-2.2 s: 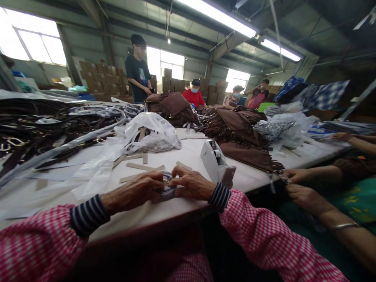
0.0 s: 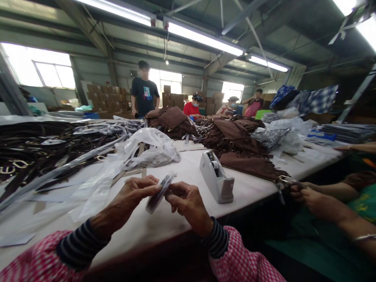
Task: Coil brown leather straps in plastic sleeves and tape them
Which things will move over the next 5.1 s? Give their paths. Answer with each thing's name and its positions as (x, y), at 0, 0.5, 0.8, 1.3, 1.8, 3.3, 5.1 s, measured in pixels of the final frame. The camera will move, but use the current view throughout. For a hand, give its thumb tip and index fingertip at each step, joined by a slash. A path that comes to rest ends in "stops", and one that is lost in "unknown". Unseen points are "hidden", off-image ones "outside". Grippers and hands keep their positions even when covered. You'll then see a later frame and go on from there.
brown strap in plastic sleeve: (160, 193) (158, 193) (169, 191) (166, 198) (157, 195) (160, 196) (181, 196)
tan paper strip: (169, 190) (169, 198) hidden hidden hidden hidden hidden
left hand: (162, 186)/(164, 196) (163, 187)/(159, 200) (174, 200)/(170, 207) (173, 207)/(171, 212) (168, 207)/(169, 206) (166, 200)/(163, 203) unknown
right hand: (165, 198)/(167, 192) (172, 209)/(169, 200) (178, 206)/(171, 209) (175, 205)/(175, 212) (172, 209)/(171, 201) (163, 200)/(166, 201) (178, 205)/(177, 196)

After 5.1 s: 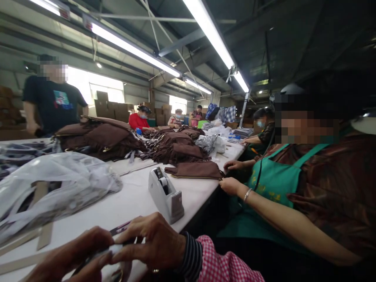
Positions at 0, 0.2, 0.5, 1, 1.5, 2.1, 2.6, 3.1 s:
brown strap in plastic sleeve: (112, 251) (111, 254) (113, 239) (117, 240) (111, 235) (103, 238) (96, 233) (93, 234)
piece of clear tape: hidden hidden hidden hidden (175, 192) (175, 225) (122, 235) (121, 230)
right hand: (102, 273)/(106, 253) (111, 257)/(114, 241) (133, 231)/(137, 213) (171, 192)/(176, 194) (176, 192)/(180, 192) (170, 219)/(180, 222) (118, 236)/(133, 246) (118, 228)/(132, 239)

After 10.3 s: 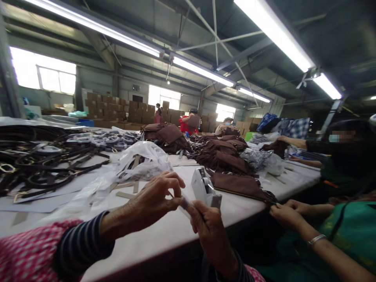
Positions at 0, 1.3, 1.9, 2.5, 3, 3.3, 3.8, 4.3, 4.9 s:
brown strap in plastic sleeve: (188, 206) (174, 197) (178, 193) (183, 186) (182, 188) (179, 187) (178, 195) (170, 211) (176, 205)
left hand: (183, 201)/(180, 205) (169, 192)/(156, 203) (178, 192)/(170, 205) (175, 178)/(170, 175) (181, 180)/(179, 187) (171, 181)/(166, 192) (165, 164)/(169, 186) (174, 206)/(169, 231) (181, 199)/(183, 221)
right hand: (188, 205)/(187, 221) (167, 202)/(174, 213) (172, 190)/(176, 207) (183, 186)/(185, 202) (182, 183)/(178, 198) (180, 185)/(175, 199) (175, 200)/(177, 215) (176, 210)/(171, 200) (178, 196)/(170, 204)

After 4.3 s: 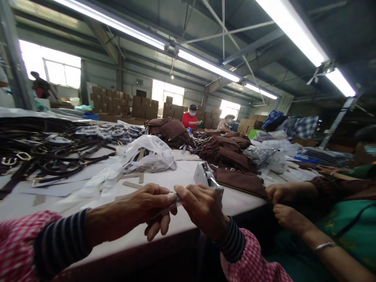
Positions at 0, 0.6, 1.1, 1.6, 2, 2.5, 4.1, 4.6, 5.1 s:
brown strap in plastic sleeve: (176, 197) (181, 192) (180, 198) (177, 213) (172, 211) (172, 184) (167, 188) (173, 235) (166, 180)
left hand: (179, 193)/(175, 215) (187, 186)/(188, 205) (181, 201)/(186, 204) (169, 228)/(171, 233) (173, 213)/(162, 233) (177, 173)/(180, 175) (174, 184)/(175, 183) unknown
right hand: (181, 197)/(176, 188) (183, 185)/(175, 192) (167, 222)/(166, 236) (187, 206)/(186, 213) (181, 200)/(183, 210) (172, 197)/(166, 202) unknown

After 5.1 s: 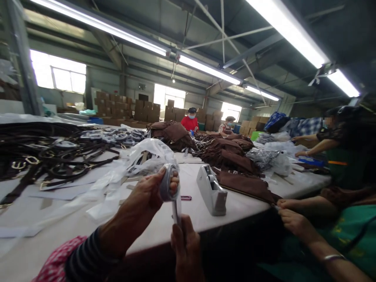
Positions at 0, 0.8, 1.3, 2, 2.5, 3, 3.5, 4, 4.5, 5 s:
brown strap in plastic sleeve: (170, 183) (167, 212) (153, 253) (168, 228) (174, 185) (172, 204) (175, 206) (176, 208) (164, 206) (109, 173)
tan paper strip: (140, 189) (140, 189) (140, 189) (140, 189) (140, 189) (140, 189) (140, 189) (140, 189) (140, 189) (145, 177)
left hand: (173, 171)/(177, 176) (161, 233)/(171, 225) unknown
right hand: (176, 226)/(169, 227) (174, 227)/(166, 243) (184, 256)/(180, 252) (170, 234)/(173, 218) (166, 208)/(156, 221) (177, 213)/(178, 209) (178, 219)/(180, 217) (177, 220)/(181, 222) (172, 185)/(172, 191) unknown

